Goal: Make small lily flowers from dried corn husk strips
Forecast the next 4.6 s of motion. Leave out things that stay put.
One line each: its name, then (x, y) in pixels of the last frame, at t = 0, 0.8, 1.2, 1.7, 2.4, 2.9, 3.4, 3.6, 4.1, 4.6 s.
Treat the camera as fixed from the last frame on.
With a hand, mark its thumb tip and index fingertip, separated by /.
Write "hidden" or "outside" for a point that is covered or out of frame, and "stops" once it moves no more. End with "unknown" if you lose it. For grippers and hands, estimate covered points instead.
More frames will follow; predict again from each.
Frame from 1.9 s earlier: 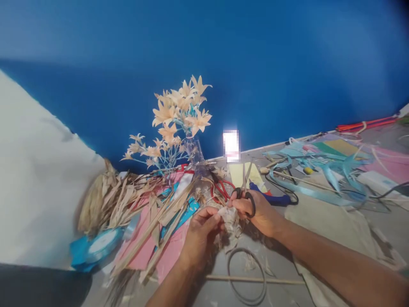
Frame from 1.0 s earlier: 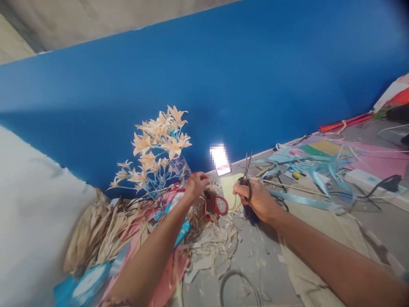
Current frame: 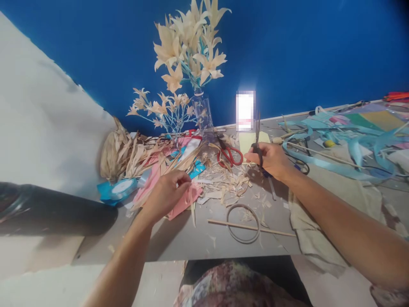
black-handled scissors: (257, 147) (245, 159) (245, 159) (239, 177) (245, 165) (243, 161) (242, 161) (240, 166) (249, 156) (241, 168)
small corn husk piece: hidden (233, 173) (230, 176) (232, 185) (228, 180) (228, 170) (232, 173) (231, 176) (231, 175) (231, 180)
left hand: (192, 185)/(194, 189) (238, 177)/(231, 182) (231, 182)/(227, 186) (228, 184)/(227, 194) (220, 179)/(226, 182) (227, 170)/(229, 178) (232, 178)/(228, 183) (230, 180)/(227, 184) (227, 174)/(229, 175) (230, 182)/(230, 191)
right hand: (244, 156)/(248, 157) (232, 176)/(234, 172) (234, 173)/(236, 170) (235, 184)/(236, 181) (237, 175)/(238, 175) (233, 174)/(234, 168) (235, 177)/(234, 172) (236, 178)/(234, 174) (236, 170)/(237, 166) (234, 180)/(234, 178)

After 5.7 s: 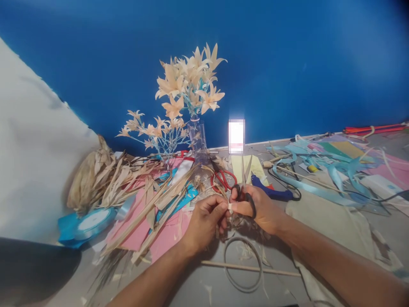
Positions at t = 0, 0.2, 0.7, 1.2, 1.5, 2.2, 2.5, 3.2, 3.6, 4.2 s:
black-handled scissors: (244, 187) (246, 189) (246, 189) (247, 189) (253, 180) (243, 188) (239, 190) (238, 213) stops
small corn husk piece: (230, 207) (234, 210) (234, 212) (233, 208) (228, 200) (231, 207) (227, 199) (220, 208) (221, 206) (219, 205)
left hand: (231, 202)/(228, 213) (232, 207)/(231, 217) (234, 209)/(230, 220) (230, 206)/(229, 216) (224, 199)/(223, 210) (234, 207)/(228, 208) (226, 200)/(222, 205) (218, 205)/(216, 205) stops
right hand: (229, 208)/(233, 201) (238, 211)/(239, 205) (235, 212)/(234, 206) (235, 211)/(234, 204) (241, 202)/(238, 194) (232, 208)/(234, 200) (234, 211)/(236, 204) (250, 239)/(243, 236) (245, 237)/(247, 237) (246, 237)/(251, 236)

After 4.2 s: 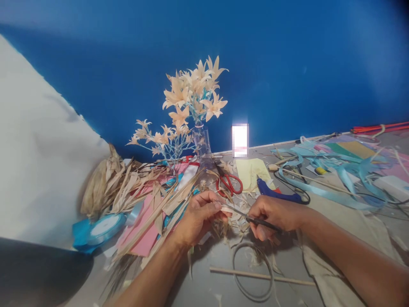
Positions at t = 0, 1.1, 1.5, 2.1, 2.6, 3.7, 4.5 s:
black-handled scissors: (247, 217) (252, 190) (241, 196) (234, 211) stops
small corn husk piece: (226, 209) (240, 212) (227, 196) (221, 194) stops
left hand: (224, 205)/(221, 207) (243, 218)/(238, 220) (231, 204)/(226, 208) (224, 199)/(220, 204) stops
right hand: (254, 242)/(260, 242) (241, 212)/(239, 205) (242, 204)/(242, 224) (239, 225)/(243, 243) (236, 228)/(249, 246) (237, 227)/(247, 246) (235, 226)/(247, 242)

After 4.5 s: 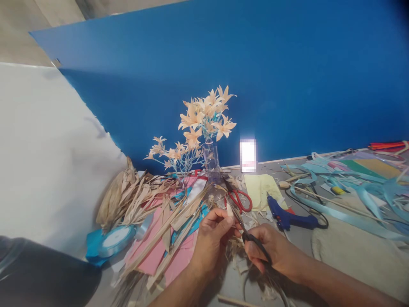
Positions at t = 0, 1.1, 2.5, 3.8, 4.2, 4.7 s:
black-handled scissors: (245, 230) (255, 219) (246, 226) (243, 230) stops
small corn husk piece: (229, 211) (237, 224) (224, 213) (229, 212) stops
left hand: (235, 218)/(230, 223) (240, 226)/(237, 230) (226, 211)/(221, 217) (232, 215)/(230, 222) (235, 216)/(232, 225) (233, 215)/(229, 223)
right hand: (246, 248)/(260, 269) (242, 239)/(252, 242) (239, 243)/(248, 252) (239, 245)/(247, 263) (235, 252)/(248, 264) (239, 247)/(256, 271)

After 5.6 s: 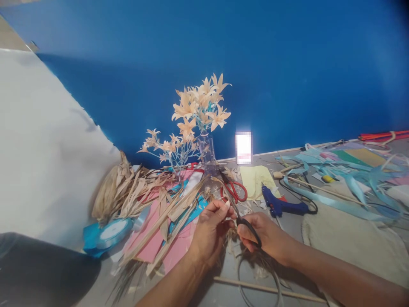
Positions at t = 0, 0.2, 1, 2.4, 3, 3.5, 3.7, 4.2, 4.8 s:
black-handled scissors: (238, 217) (253, 200) (256, 204) (281, 167) (275, 170) (251, 202) (244, 218) (254, 194) (254, 194)
small corn husk piece: (228, 204) (236, 212) (244, 226) hidden hidden hidden hidden hidden hidden
left hand: (230, 206)/(226, 213) (238, 212)/(233, 218) (249, 228)/(241, 232) (240, 174)/(233, 178) (225, 171)/(223, 175) unknown
right hand: (235, 226)/(248, 246) (237, 218)/(243, 216) (243, 226)/(245, 220) (267, 176)/(267, 179) (262, 181)/(262, 185) (251, 218)/(250, 213) (253, 223)/(250, 221) (249, 210)/(250, 206) (246, 212)/(245, 204)

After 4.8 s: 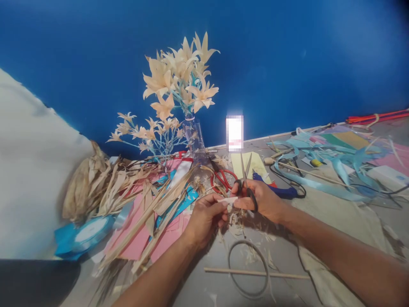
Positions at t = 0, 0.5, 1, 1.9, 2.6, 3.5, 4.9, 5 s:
black-handled scissors: (245, 183) (250, 184) (249, 187) (251, 181) (246, 185) (229, 208) (235, 219) (235, 219)
pale corn husk strip: (228, 201) (235, 204) (236, 213) (232, 205) (234, 208) (216, 190) (212, 207) (212, 208)
left hand: (230, 203)/(224, 206) (231, 206)/(226, 211) (235, 214)/(231, 216) (228, 209)/(224, 215) (237, 213)/(232, 211) (221, 198)/(215, 202) (212, 207)/(209, 205) (212, 209)/(210, 206)
right hand: (236, 203)/(235, 195) (240, 199)/(242, 201) (239, 215)/(239, 210) (243, 200)/(239, 197) (237, 210)/(238, 203) (230, 223)/(234, 240) (238, 242)/(252, 248) (239, 245)/(254, 248)

